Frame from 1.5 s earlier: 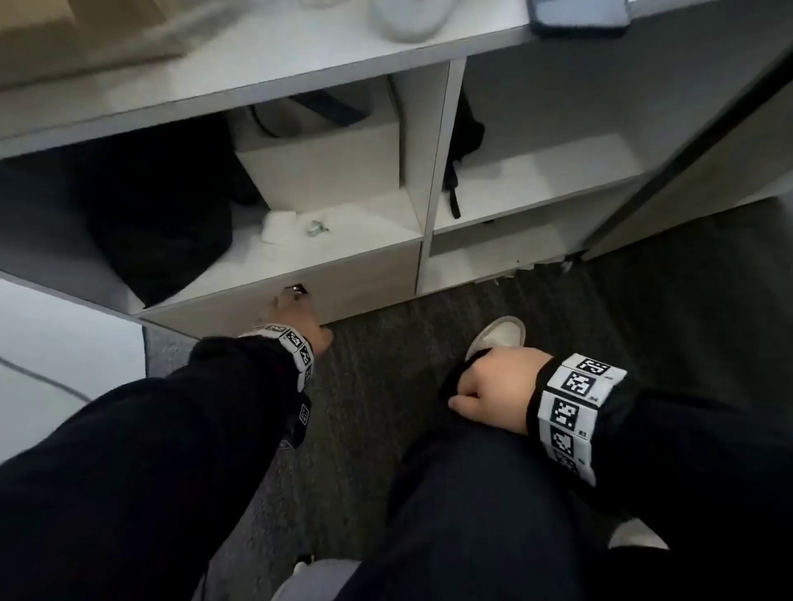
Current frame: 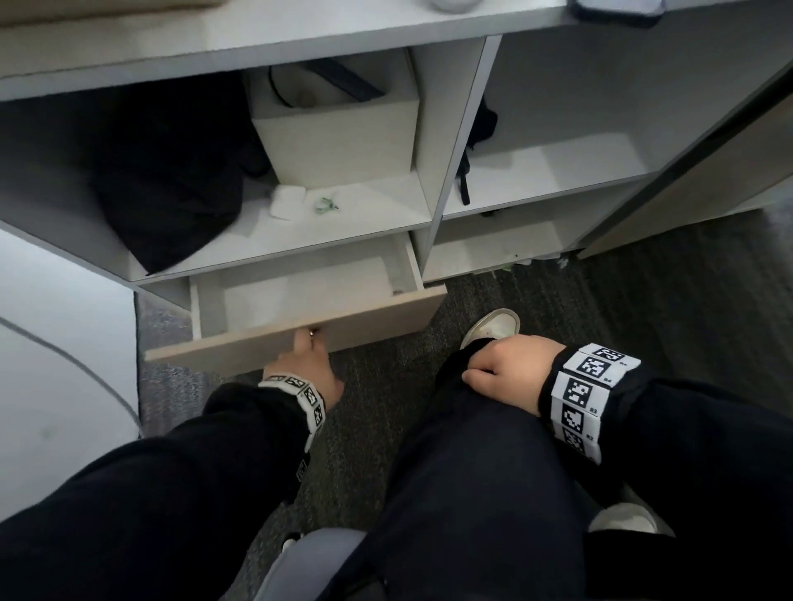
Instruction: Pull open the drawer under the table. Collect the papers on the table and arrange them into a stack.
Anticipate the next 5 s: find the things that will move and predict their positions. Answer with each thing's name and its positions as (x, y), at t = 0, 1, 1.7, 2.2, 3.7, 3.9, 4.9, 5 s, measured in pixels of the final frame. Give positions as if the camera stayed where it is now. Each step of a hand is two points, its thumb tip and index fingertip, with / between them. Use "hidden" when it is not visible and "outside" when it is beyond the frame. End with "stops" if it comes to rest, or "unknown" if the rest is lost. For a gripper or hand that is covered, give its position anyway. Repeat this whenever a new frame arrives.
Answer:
wooden drawer with white interior: (301, 325) (523, 573) hidden hidden hidden hidden hidden hidden
left hand: (340, 382)/(318, 333) outside unknown
right hand: (461, 372)/(485, 390) outside unknown

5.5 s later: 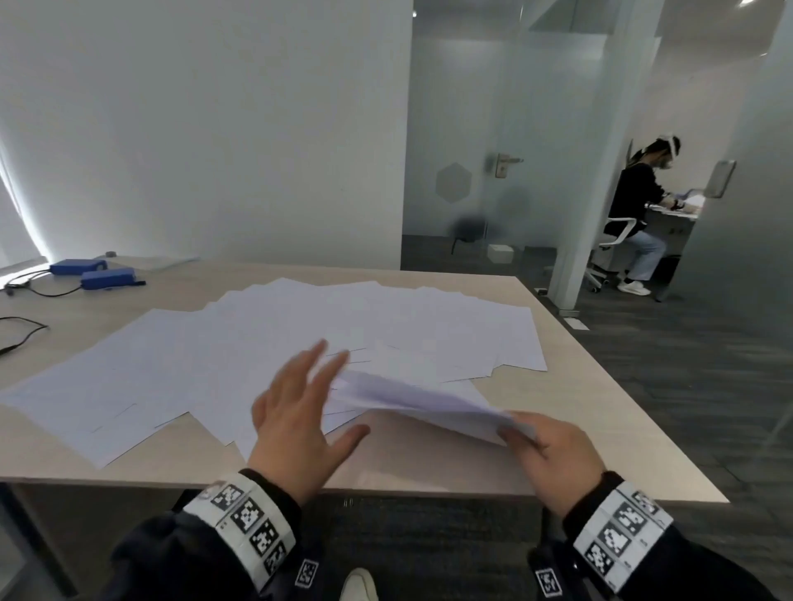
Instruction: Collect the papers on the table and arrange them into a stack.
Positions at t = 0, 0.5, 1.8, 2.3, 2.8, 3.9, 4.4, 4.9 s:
bunch of white paper sheets: (421, 399) (447, 318) (516, 375) (586, 440) (468, 443) stops
bunch of white paper sheets: hidden hidden hidden hidden hidden (230, 446) (225, 443) (223, 416)
left hand: (366, 425)/(345, 353) (355, 328)/(345, 316) (418, 398)/(419, 391) (477, 444)/(462, 391) (368, 447)/(353, 404) (197, 502)/(212, 454) (176, 495)/(203, 444) (185, 452)/(195, 400)
right hand: (505, 430)/(482, 424) (543, 346)/(534, 340) (595, 420)/(590, 396) (667, 464)/(662, 440) (476, 422)/(471, 413) (269, 497)/(273, 414) (269, 483)/(262, 430) (286, 457)/(252, 425)

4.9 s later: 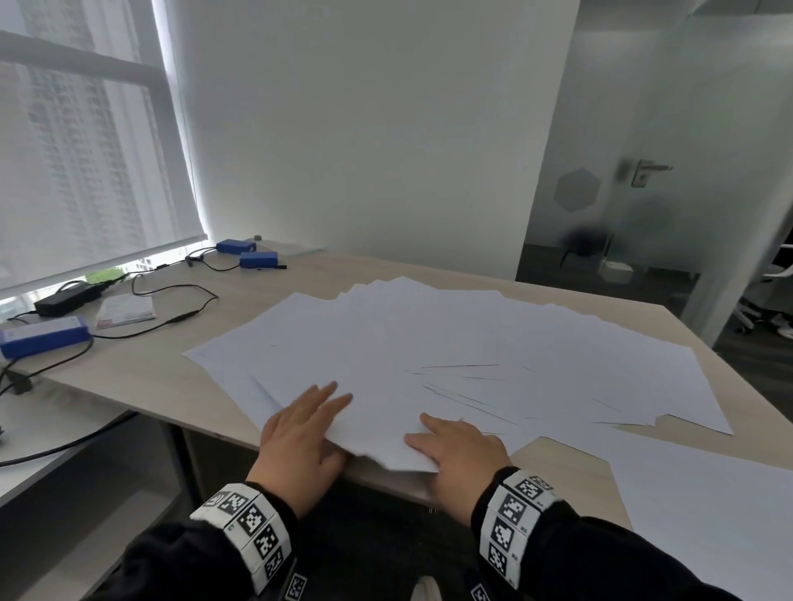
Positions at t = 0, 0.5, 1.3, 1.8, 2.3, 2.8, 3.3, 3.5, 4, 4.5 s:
bunch of white paper sheets: (378, 415) (328, 380) (316, 388) (393, 326) (507, 309) (530, 332) (507, 334) (496, 370) (476, 372) (427, 362)
left hand: (345, 443)/(354, 393) (297, 490)/(318, 446) (317, 463)/(323, 432) (312, 367)/(249, 306) (397, 294)/(390, 294) (394, 317)/(387, 317) (402, 304)/(401, 306) (424, 321)/(421, 325) (406, 379)/(404, 376) (371, 370)/(366, 379)
right hand: (436, 472)/(401, 429) (410, 423)/(409, 442) (372, 440)/(349, 430) (505, 330)/(497, 335) (628, 320)/(632, 307) (696, 355)/(694, 350) (652, 320)/(649, 324) (566, 335)/(568, 334) (510, 307)/(509, 312) (475, 297)/(490, 295)

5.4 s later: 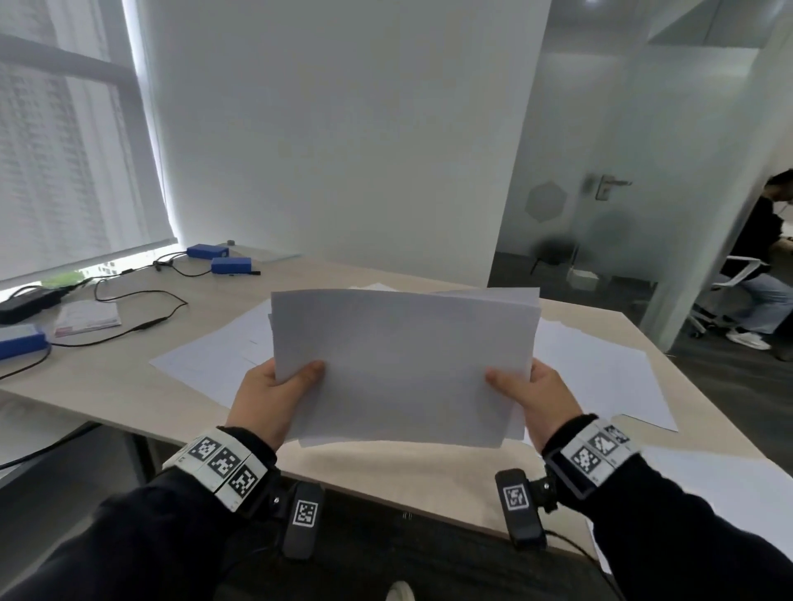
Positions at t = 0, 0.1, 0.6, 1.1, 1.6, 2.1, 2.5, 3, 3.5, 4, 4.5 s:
bunch of white paper sheets: (404, 368) (406, 371) (423, 383) (579, 432) outside outside outside (750, 504) stops
left hand: (317, 362)/(319, 364) (317, 362)/(317, 361) (350, 403)/(344, 397) (446, 417)/(458, 409) (623, 505)/(607, 464) outside/(651, 485) (682, 594)/(653, 494) (609, 526)/(588, 486) (392, 444)/(365, 402) (383, 449)/(364, 399) (383, 450)/(364, 397)
right hand: (484, 372)/(485, 357) (483, 378)/(487, 369) (483, 428)/(482, 406) (678, 438)/(666, 411) outside outside outside (746, 508)/(736, 502) (464, 398)/(461, 398) (461, 353)/(488, 353) (419, 370)/(439, 352)

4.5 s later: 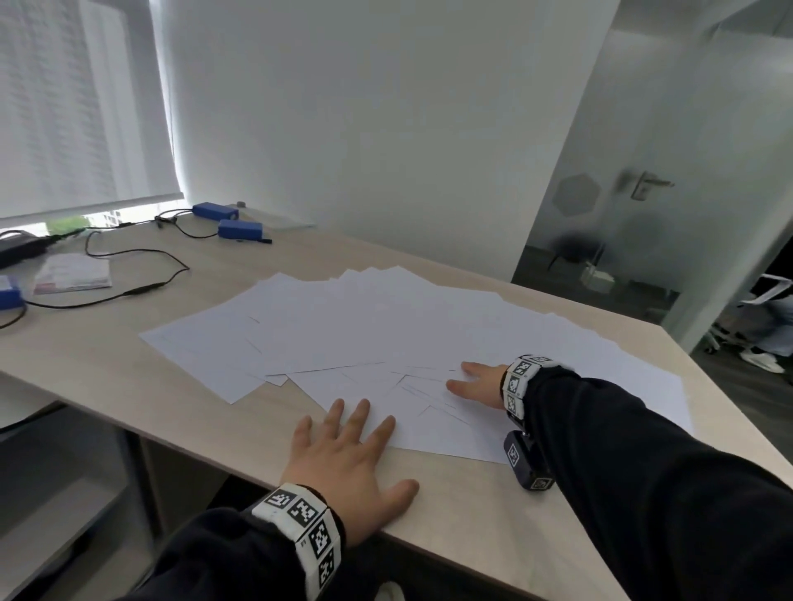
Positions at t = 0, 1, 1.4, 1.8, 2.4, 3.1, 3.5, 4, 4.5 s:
bunch of white paper sheets: (440, 397) (425, 422) (424, 447) (420, 438) (415, 457) (386, 441) (413, 421) (459, 333) (389, 396)
left hand: (412, 479)/(390, 407) (412, 478)/(390, 403) (420, 479)/(391, 402) (414, 474)/(386, 407) (423, 485)/(394, 409) (331, 498)/(377, 478) (335, 432)/(377, 409) (355, 447)/(313, 375) (347, 524)/(364, 504)
right hand: (452, 379)/(473, 358) (415, 412)/(433, 377) (413, 462)/(403, 409) (446, 405)/(468, 372) (433, 439)/(433, 399) (429, 460)/(421, 422) (459, 509)/(440, 404) (543, 349)/(535, 348) (436, 426)/(413, 397)

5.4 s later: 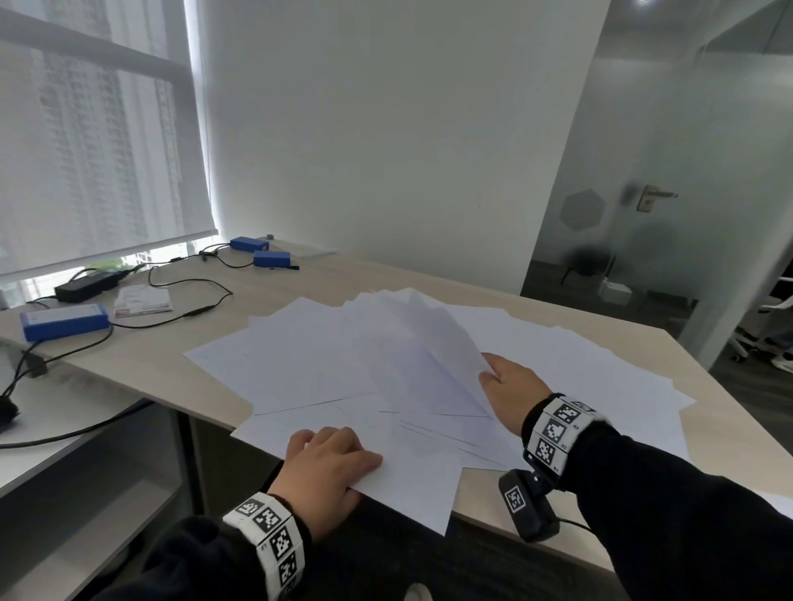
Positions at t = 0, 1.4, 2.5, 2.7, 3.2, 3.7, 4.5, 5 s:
bunch of white paper sheets: (421, 359) (500, 324) (503, 381) (519, 377) (540, 346) (547, 376) (563, 400) outside
left hand: (358, 496)/(380, 470) (383, 510)/(406, 492) (406, 330)/(407, 328) (423, 331)/(428, 331) (446, 305)/(407, 256) (471, 331)/(462, 314) (472, 389)/(479, 383) (680, 539)/(679, 507)
right hand: (485, 370)/(467, 356) (533, 331)/(520, 325) (611, 376)/(590, 373) (636, 370)/(611, 373) (633, 375)/(635, 355) (638, 396)/(647, 374) (687, 481)/(672, 453) outside

